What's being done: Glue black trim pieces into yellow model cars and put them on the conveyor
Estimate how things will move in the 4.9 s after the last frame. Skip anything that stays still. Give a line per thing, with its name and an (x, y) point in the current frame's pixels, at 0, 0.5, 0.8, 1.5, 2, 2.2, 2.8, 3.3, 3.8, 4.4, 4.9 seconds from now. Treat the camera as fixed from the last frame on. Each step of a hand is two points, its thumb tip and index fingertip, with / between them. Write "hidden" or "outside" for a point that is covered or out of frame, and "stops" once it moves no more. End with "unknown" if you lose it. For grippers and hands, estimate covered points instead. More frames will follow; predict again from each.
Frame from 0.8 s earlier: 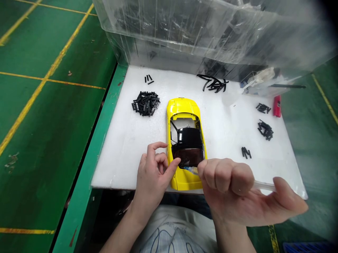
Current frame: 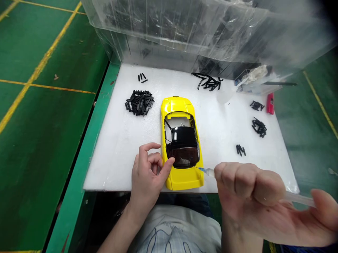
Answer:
clear glue syringe with blue tip: (248, 185) (249, 182) (248, 181) (279, 158) (261, 133) stops
curved black trim strip: hidden hidden hidden hidden hidden hidden (210, 181) (198, 201) (181, 167) (180, 167) (184, 167)
left hand: (171, 157)/(160, 149) (171, 157)/(159, 151) (171, 157)/(158, 150) (170, 157)/(157, 150) (167, 156)/(156, 150) (167, 157)/(157, 150) (189, 189)/(192, 193) (197, 201)/(184, 222) (167, 158)/(161, 148) (170, 160)/(161, 151) (172, 163)/(162, 150)
right hand: (335, 201)/(275, 197) (325, 205)/(270, 199) (324, 205)/(270, 199) outside/(283, 174) (209, 85)/(204, 88) (198, 83)/(195, 80) (204, 190)/(206, 187) (221, 206)/(209, 206) (197, 170)/(190, 170) (194, 178)/(185, 171) (205, 177)/(192, 172)

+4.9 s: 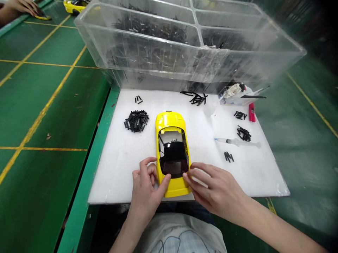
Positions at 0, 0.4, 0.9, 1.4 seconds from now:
right hand: (194, 185)/(183, 181) (199, 174)/(188, 164) (198, 182)/(186, 177) (198, 162)/(188, 156)

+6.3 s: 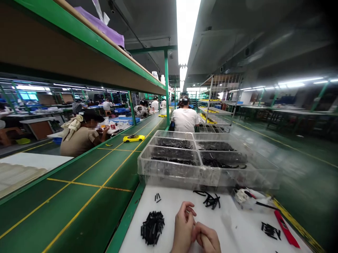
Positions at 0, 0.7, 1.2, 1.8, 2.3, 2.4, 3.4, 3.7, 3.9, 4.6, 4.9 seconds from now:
short black trim piece: hidden hidden outside outside outside outside (179, 222) (160, 209) hidden hidden hidden
left hand: (191, 213)/(194, 208) (198, 214)/(200, 213) (198, 215)/(201, 214) outside outside outside (179, 235)/(176, 238) (161, 217)/(157, 223) (164, 219)/(157, 228) outside outside
right hand: (197, 233)/(195, 245) outside outside outside outside outside outside outside outside outside outside

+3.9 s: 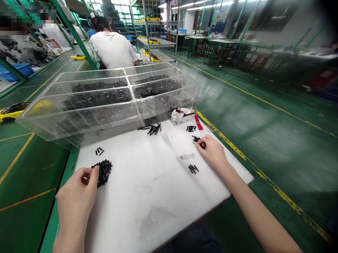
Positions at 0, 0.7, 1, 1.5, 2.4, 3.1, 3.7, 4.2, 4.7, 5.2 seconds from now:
short black trim piece: (196, 143) (184, 201) (183, 200) (193, 170) hidden hidden hidden hidden hidden hidden
short black trim piece: hidden hidden hidden hidden (199, 179) (188, 200) (191, 202) hidden hidden hidden
short black trim piece: hidden hidden hidden hidden hidden hidden hidden hidden (200, 169) (182, 204)
left hand: (98, 169)/(94, 179) (178, 191)/(182, 210) (179, 191)/(180, 210) (171, 176)/(173, 182) (181, 183)/(185, 192) (182, 192)/(190, 206) (185, 202)/(194, 208) (181, 192)/(186, 192) (181, 190)/(186, 199) (175, 194)/(178, 212)
right hand: (200, 145)/(199, 148) (189, 193)/(189, 205) (184, 200)/(186, 207) (196, 170)/(197, 175) (201, 181)/(204, 185) (192, 205)/(191, 204) (194, 199)/(192, 199) (207, 150)/(205, 150) (201, 169)/(202, 172) (184, 199)/(185, 208)

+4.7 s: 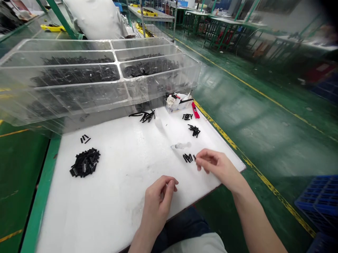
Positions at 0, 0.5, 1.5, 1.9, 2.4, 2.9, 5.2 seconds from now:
short black trim piece: (195, 158) (174, 194) hidden hidden hidden hidden hidden
short black trim piece: hidden hidden hidden (198, 134) (186, 198) (187, 208) hidden
left hand: (174, 180)/(178, 188) (167, 185)/(170, 202) (179, 189)/(179, 202) (179, 188)/(178, 201) (185, 197)/(186, 214) (183, 208)/(188, 229) unknown
right hand: (195, 158)/(196, 161) (176, 189)/(177, 198) (200, 140)/(200, 140) (201, 136)/(201, 139) (199, 203)/(190, 203) (185, 202)/(191, 208) unknown

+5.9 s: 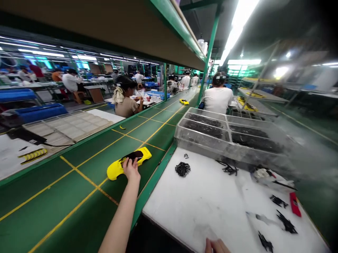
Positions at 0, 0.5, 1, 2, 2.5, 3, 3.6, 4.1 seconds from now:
yellow model car: (129, 162) (172, 167) (214, 194) (220, 205) (219, 205) stops
clear glue syringe with blue tip: (261, 219) (261, 219) (261, 219) (260, 238) (255, 237) (254, 237) outside (275, 250)
left hand: (133, 154)/(133, 154) (166, 165)/(156, 159) (218, 182)/(208, 174) (212, 197)/(206, 186) stops

